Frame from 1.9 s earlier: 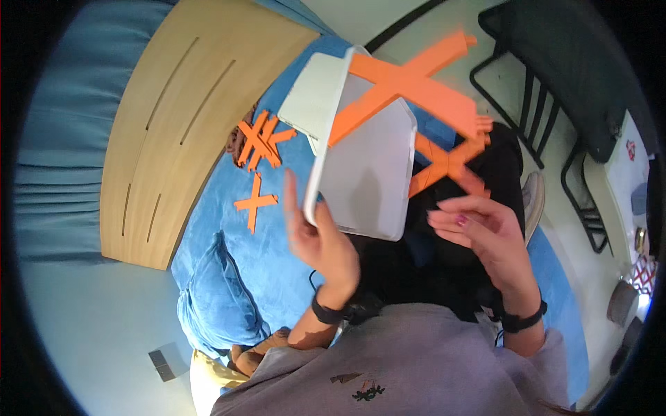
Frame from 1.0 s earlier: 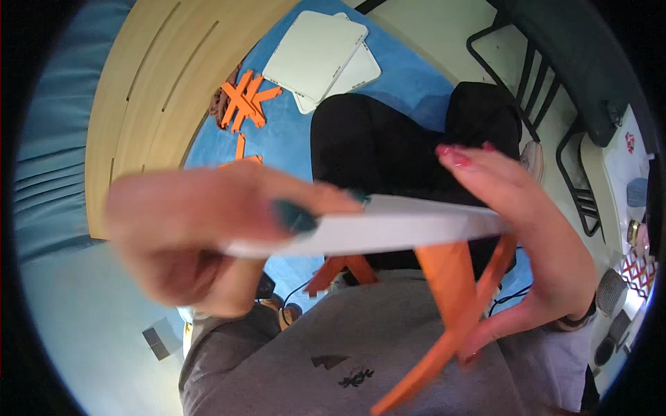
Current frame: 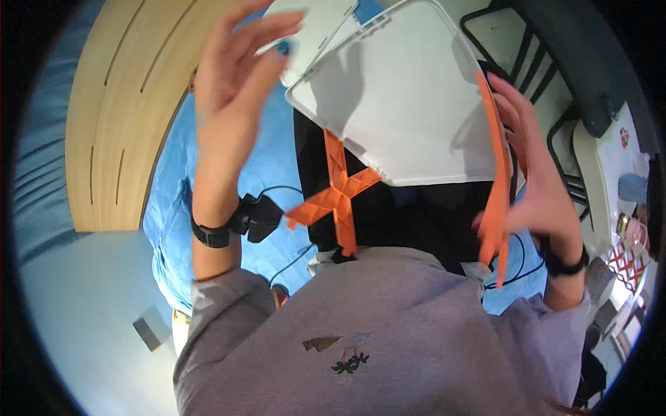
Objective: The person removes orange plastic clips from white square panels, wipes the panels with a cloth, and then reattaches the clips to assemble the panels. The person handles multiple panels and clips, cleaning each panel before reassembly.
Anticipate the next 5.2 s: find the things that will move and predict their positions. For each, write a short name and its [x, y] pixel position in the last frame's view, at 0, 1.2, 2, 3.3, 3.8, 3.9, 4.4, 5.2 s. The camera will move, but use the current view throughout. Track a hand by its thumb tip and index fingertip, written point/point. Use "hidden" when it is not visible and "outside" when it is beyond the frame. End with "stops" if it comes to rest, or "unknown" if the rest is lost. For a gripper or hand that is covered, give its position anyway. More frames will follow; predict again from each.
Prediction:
white square panel with orange supports: [401, 104] [388, 173] [396, 174] [396, 174] [396, 174] [396, 174] [396, 174] [393, 180]
orange X-shaped clip: [214, 138] [214, 138] [230, 36] [429, 31] [402, 32] [371, 22] [375, 57] [396, 76]
left hand: [278, 52]/[269, 6] [279, 176]/[285, 168] [204, 76]/[213, 89] [278, 9]/outside [351, 63]/[349, 58] [342, 64]/[340, 64] [352, 90]/[349, 84] [361, 96]/[358, 86]
right hand: [475, 231]/[492, 75] [496, 223]/[484, 161] [550, 34]/outside [492, 5]/[477, 12] outside outside [430, 93]/[430, 90] [433, 99]/[434, 98]

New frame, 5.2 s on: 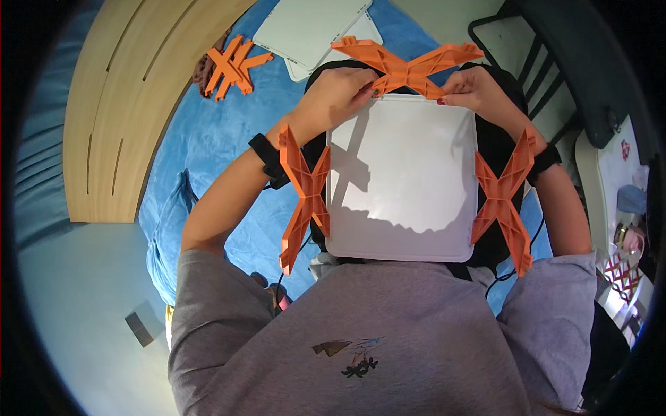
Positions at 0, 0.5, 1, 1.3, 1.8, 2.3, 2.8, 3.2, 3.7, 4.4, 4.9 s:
white square panel with orange supports: [402, 178] [401, 177] [398, 177] [389, 167] [387, 171] [389, 169] [383, 164] [380, 166] [380, 176] [364, 141] [373, 150]
orange X-shaped clip: [407, 74] [403, 74] [391, 75] [353, 66] [349, 83] [358, 84] [357, 71] [356, 97] [365, 111] [342, 64] [344, 76]
left hand: [371, 92]/[369, 82] [370, 93]/[364, 87] [354, 99]/[359, 90] [329, 101]/[330, 101] [324, 103]/[318, 103] [324, 99]/[332, 96] [320, 80]/[325, 93] [326, 99]/[326, 106] [329, 107]/[327, 115] [223, 98]/[212, 91] [205, 104]/[196, 107]
right hand: [443, 99]/[444, 98] [445, 103]/[446, 102] [441, 89]/[434, 95] [415, 78]/[407, 92] [404, 76]/[401, 93] [418, 82]/[412, 96] [404, 80]/[404, 86] [387, 81]/[396, 88] [382, 91]/[398, 103] [513, 142]/[501, 128] [478, 195]/[472, 159]

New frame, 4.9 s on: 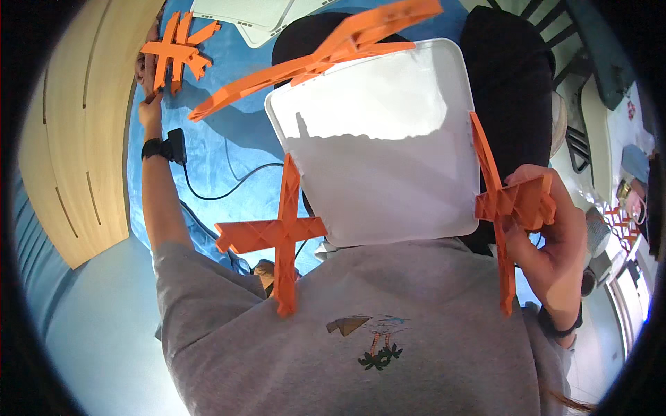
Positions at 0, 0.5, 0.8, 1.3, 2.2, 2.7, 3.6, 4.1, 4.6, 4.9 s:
white square panel with orange supports: [380, 146] [397, 160] [403, 164] [403, 164] [350, 179] [375, 98] [374, 172] [378, 170] [371, 170] [371, 170]
orange X-shaped clip: [328, 57] [323, 67] [310, 55] [310, 55] [308, 78] [298, 95] [394, 44] [354, 16] [361, 10] [361, 10]
brown cloth: [146, 64] [128, 147] [116, 233] [404, 364] [429, 232] [397, 198] [408, 98] [408, 98] [408, 98] [407, 78]
left hand: [158, 96]/[150, 101] [87, 159]/[82, 167] [56, 263]/[53, 264] [388, 371]/[413, 380] [308, 239]/[256, 193] [299, 235]/[252, 192] [267, 199]/[229, 143] [247, 208]/[202, 165] [202, 261]/[234, 213] [188, 307]/[216, 276]
right hand: [515, 223]/[515, 177] [561, 126]/[554, 87] [583, 169]/[595, 100] [448, 237]/[386, 234] [396, 223]/[398, 171] [407, 195]/[400, 161] [386, 207]/[386, 197] [556, 186]/[557, 190] [427, 199]/[421, 164] [421, 78]/[421, 48]

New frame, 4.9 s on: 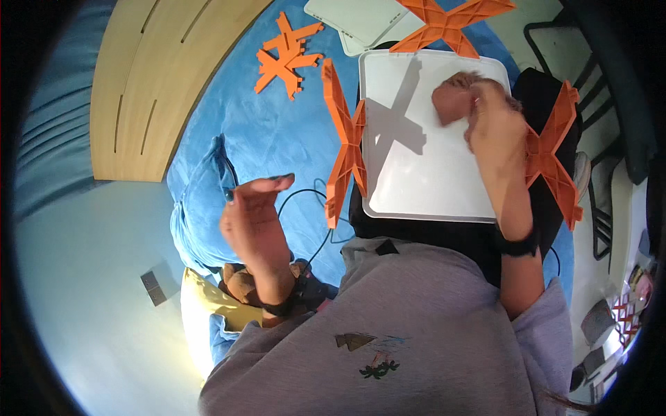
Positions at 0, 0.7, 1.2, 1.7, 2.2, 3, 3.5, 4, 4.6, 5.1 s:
white square panel with orange supports: [432, 138] [449, 124] [439, 126] [440, 128] [442, 132] [436, 129] [436, 129] [436, 129] [436, 129] [431, 119]
orange X-shaped clip: [443, 24] [443, 24] [443, 24] [443, 24] [443, 24] [443, 24] [443, 24] [443, 24] [443, 24] [500, 49]
brown cloth: [463, 96] [258, 125] [333, 125] [321, 135] [351, 189] [480, 284] [502, 297] [494, 291] [582, 188] [530, 139]
left hand: [227, 197]/[270, 181] [267, 128]/[271, 116] [317, 148]/[327, 128] [297, 182]/[315, 147] [355, 208]/[351, 198] [442, 285]/[450, 260] [356, 170]/[351, 165] unknown
right hand: [473, 98]/[476, 79] [375, 173]/[382, 94] [375, 176]/[373, 115] [375, 162]/[371, 111] [390, 170]/[373, 107] [484, 247]/[471, 221] [518, 256]/[507, 257] [474, 251]/[462, 258] [585, 192]/[587, 167] [517, 159]/[515, 129]

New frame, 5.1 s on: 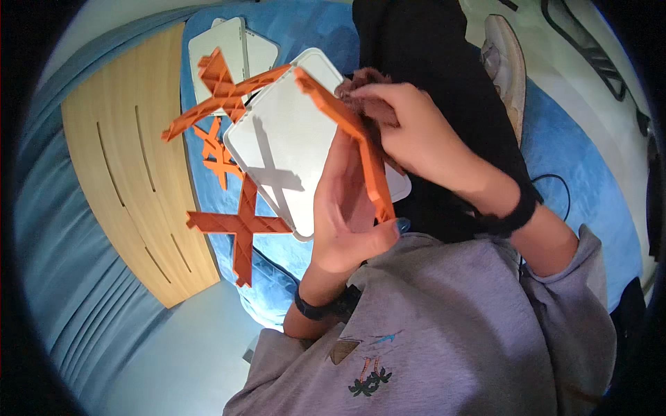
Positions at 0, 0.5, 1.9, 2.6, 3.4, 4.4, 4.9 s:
white square panel with orange supports: [302, 146] [298, 129] [324, 170] [297, 185] [290, 159] [333, 145] [345, 147]
orange X-shaped clip: [226, 96] [199, 126] [245, 145] [225, 197] [227, 173] [260, 142] [261, 157]
brown cloth: [366, 92] [403, 138] [404, 146] [331, 187] [365, 211] [291, 191] [337, 236]
left hand: [407, 227]/[353, 110] [294, 265]/[250, 149] [300, 274]/[304, 215] [272, 168]/[302, 133] [282, 121]/[313, 130] [234, 199]/[239, 185] [273, 188]/[255, 176]
right hand: [379, 119]/[349, 96] [422, 142]/[414, 104] [394, 140]/[379, 116] [346, 194]/[310, 190] [390, 226]/[358, 192] [311, 200]/[267, 188] [348, 225]/[341, 239]

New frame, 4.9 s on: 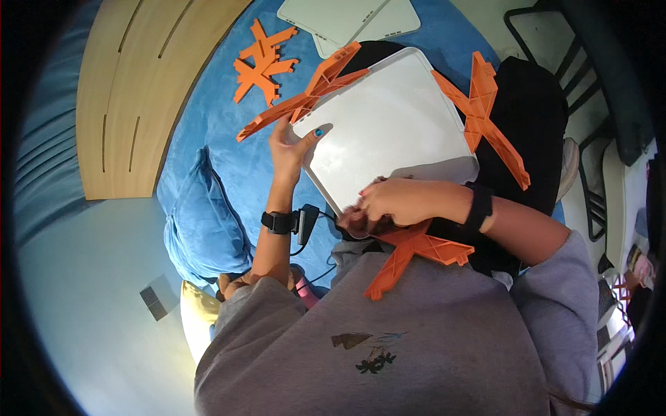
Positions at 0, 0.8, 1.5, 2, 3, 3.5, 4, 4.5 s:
white square panel with orange supports: [385, 140] [373, 143] [351, 127] [186, 45] [372, 114] [438, 138] [457, 122] [431, 164]
orange X-shaped clip: [311, 96] [303, 93] [275, 70] hidden hidden hidden hidden hidden
brown cloth: [362, 218] [417, 122] [387, 170] [443, 132] [405, 84] [542, 96] [391, 57] [407, 28]
left hand: [320, 133]/[304, 108] [302, 121]/[296, 106] [263, 113]/[249, 97] [235, 135]/[225, 111] [302, 136]/[304, 125] [388, 232]/[351, 168] [382, 208]/[341, 152] [385, 198]/[344, 139]
right hand: [381, 214]/[366, 224] [420, 148]/[409, 118] [409, 182]/[387, 184] [460, 122]/[444, 93] [454, 100]/[415, 69] [561, 94]/[564, 38] [400, 124]/[352, 111] [409, 87]/[382, 61]

